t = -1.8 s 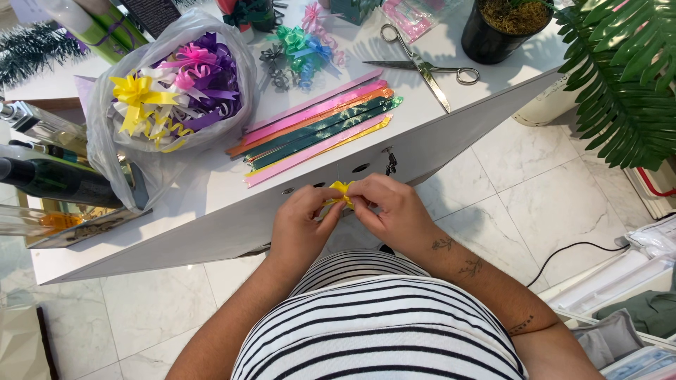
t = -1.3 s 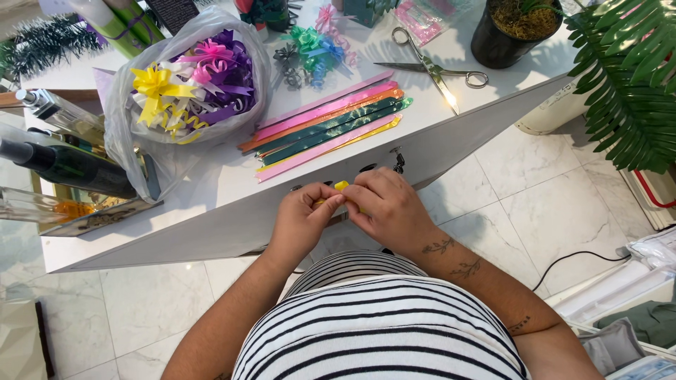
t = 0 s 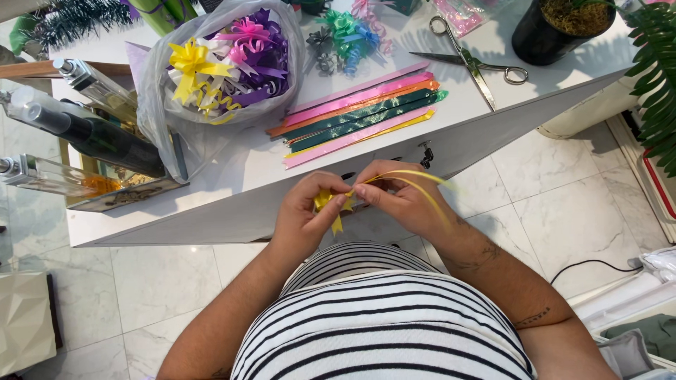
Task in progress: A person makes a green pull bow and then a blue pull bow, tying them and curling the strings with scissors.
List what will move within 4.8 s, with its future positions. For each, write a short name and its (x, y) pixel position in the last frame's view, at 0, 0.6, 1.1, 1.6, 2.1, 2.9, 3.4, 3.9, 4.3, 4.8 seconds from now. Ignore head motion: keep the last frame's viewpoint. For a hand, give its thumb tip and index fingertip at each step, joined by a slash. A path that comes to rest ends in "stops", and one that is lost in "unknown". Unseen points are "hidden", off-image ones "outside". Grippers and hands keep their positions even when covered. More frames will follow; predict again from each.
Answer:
yellow pull bow: (332, 204) (364, 216) (367, 220) (366, 220) (358, 215) (350, 207) (354, 202) (356, 203) (361, 205) (370, 211)
left hand: (345, 196)/(351, 185) (365, 228)/(345, 228) (363, 212)/(361, 208) (367, 216)/(363, 213) (369, 230)/(365, 208) (347, 212)/(354, 189) (369, 215)/(367, 179) (361, 207)/(355, 181) (361, 210)/(346, 199) (362, 209)/(365, 207)
right hand: (355, 186)/(351, 193) (363, 199)/(358, 200) (363, 201)/(358, 203) (367, 203)/(363, 206) (371, 193)/(365, 197) (357, 215)/(353, 197) (363, 207)/(360, 199) (369, 203)/(362, 202) (366, 206)/(365, 200) (370, 199)/(373, 201)

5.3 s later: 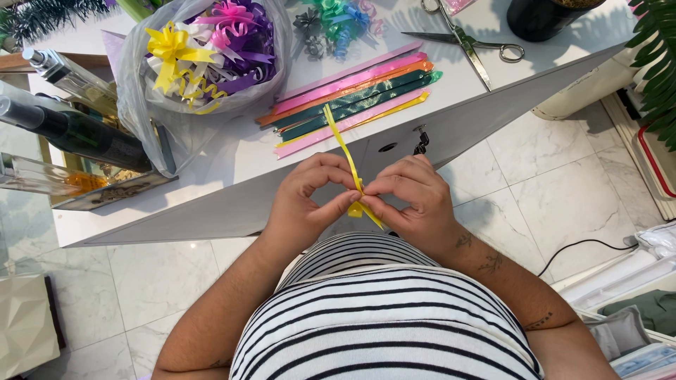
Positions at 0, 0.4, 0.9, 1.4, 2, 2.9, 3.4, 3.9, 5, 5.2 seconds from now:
yellow pull bow: (359, 205) (357, 203) (359, 197) (352, 185) (345, 198) (349, 206) (353, 211) (356, 211) (360, 193) (362, 186)
left hand: (362, 193)/(358, 186) (350, 185)/(351, 189) (357, 191)/(355, 186) (351, 185)/(348, 186) (345, 187)/(345, 188) (351, 193)/(348, 197) (352, 200)/(350, 194) (359, 204)/(356, 200) (358, 190)/(359, 180) (357, 180)/(358, 173)
right hand: (363, 193)/(366, 194) (357, 194)/(361, 193) (359, 192)/(358, 193) (356, 185)/(357, 186) (356, 181)/(341, 176) (354, 192)/(353, 193) (351, 196)/(351, 192) (355, 195)/(358, 192) (363, 186)/(360, 178) (376, 169)/(375, 151)

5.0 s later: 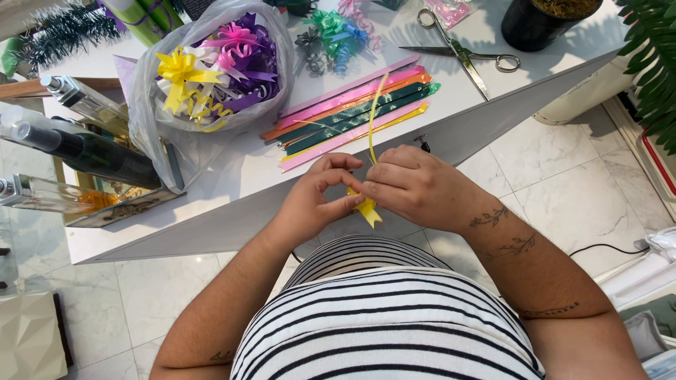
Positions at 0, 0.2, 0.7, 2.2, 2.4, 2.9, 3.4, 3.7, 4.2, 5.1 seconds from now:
yellow pull bow: (364, 204) (366, 197) (365, 191) (399, 203) (396, 199) (401, 210) (399, 206) (380, 171) (379, 146) (348, 173)
left hand: (362, 201)/(363, 190) (361, 191)/(362, 184) (357, 181)/(360, 179) (400, 185)/(403, 187) (381, 181)/(391, 188) (369, 200)/(378, 212) (368, 205)/(373, 216) (349, 169)/(355, 174) (235, 171)/(268, 159) (350, 178)/(349, 163)
right hand: (367, 197)/(364, 189) (379, 180)/(377, 162) (373, 173)/(368, 175) (414, 195)/(406, 193) (417, 197)/(410, 196) (437, 203)/(427, 203) (440, 189)/(425, 189) (418, 160)/(405, 164) (414, 146)/(400, 147) (368, 188)/(365, 181)

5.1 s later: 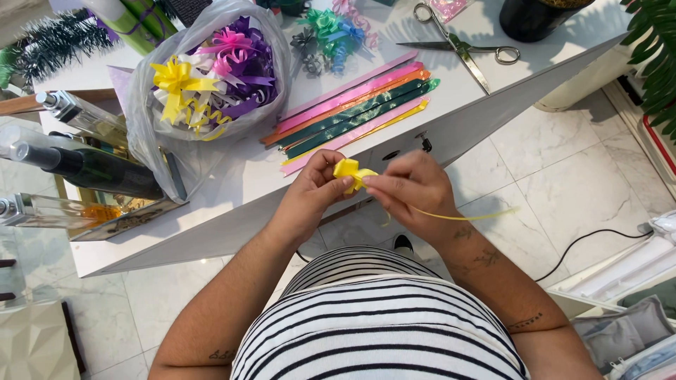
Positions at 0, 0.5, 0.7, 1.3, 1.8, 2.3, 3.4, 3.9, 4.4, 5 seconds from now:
yellow pull bow: (350, 173) (341, 193) (337, 187) (372, 153) (376, 134) (368, 142) (368, 153) (355, 144) (337, 133) (364, 141)
metal scissors: (458, 46) (458, 46) (458, 46) (452, 48) (465, 51) (435, 122) (396, 145) (452, 165) (484, 153) (410, 146)
left hand: (352, 178)/(350, 162) (339, 204)/(345, 186) (331, 197)/(339, 181) (369, 156)/(373, 143) (374, 135)/(364, 123) (364, 144)/(355, 135) (366, 156)/(353, 158) (348, 147)/(337, 149) (338, 138)/(319, 143) (361, 146)/(348, 151)
right hand: (370, 188)/(367, 181) (389, 176)/(386, 176) (411, 181)/(408, 178) (448, 60)/(460, 56) (457, 70)/(459, 47) (416, 150)/(421, 123) (376, 168)/(394, 161) (451, 185)/(445, 190) (477, 169)/(462, 163) (376, 171)/(400, 150)

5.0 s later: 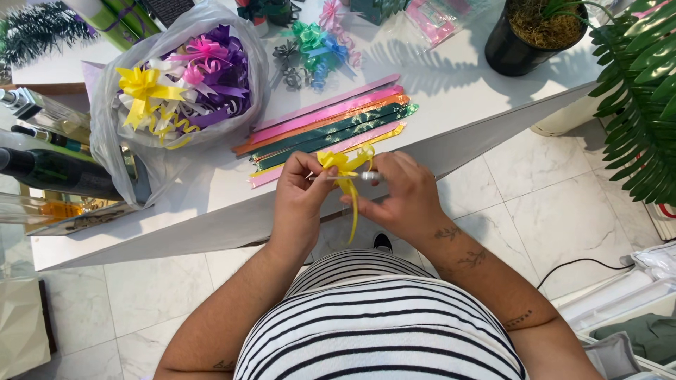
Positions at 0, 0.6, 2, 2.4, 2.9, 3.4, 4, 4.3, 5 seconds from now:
yellow pull bow: (335, 164) (332, 157) (292, 129) (288, 122) (295, 125) (284, 125) (226, 108) (267, 125) (298, 106)
metal scissors: (374, 177) (393, 208) (382, 160) (380, 168) (351, 141) (350, 169) (485, 213) (478, 148) (451, 78)
left hand: (333, 168)/(320, 171) (327, 158)/(313, 165) (281, 137)/(273, 118) (276, 127)/(266, 114) (285, 129)/(278, 118) (276, 125)/(269, 116) (210, 106)/(202, 105) (255, 123)/(251, 111) (290, 113)/(288, 114)
right hand: (342, 196)/(369, 177) (385, 239)/(397, 225) (380, 168)/(373, 156) (362, 185)/(371, 169) (317, 160)/(344, 144) (339, 181)/(344, 176) (507, 226)/(465, 230) (453, 149)/(462, 135) (432, 66)/(448, 72)

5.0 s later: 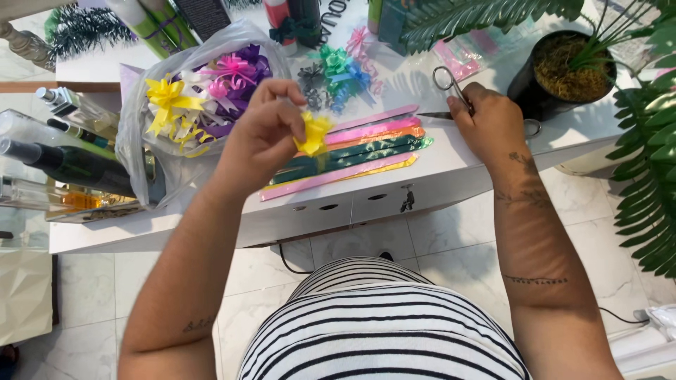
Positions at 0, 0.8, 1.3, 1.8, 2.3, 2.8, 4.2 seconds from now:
yellow pull bow: (312, 133) (336, 45) (350, 83) stops
dark green pull bow ribbon strip: (346, 152) (346, 152) (346, 152) (329, 152) (262, 202) (256, 236) (243, 283)
left hand: (303, 137)/(301, 140) (301, 50)/(327, 51) (319, 150)/(325, 146) (329, 185)/(332, 177) (326, 224)/(334, 211) (271, 244)/(281, 227) (265, 258)/(266, 271)
right hand: (452, 100)/(468, 108) (465, 100)/(464, 78) (408, 141)/(403, 133) (404, 138)/(401, 136) (358, 180)/(358, 180) (285, 217)/(284, 213) (266, 279)/(263, 267)

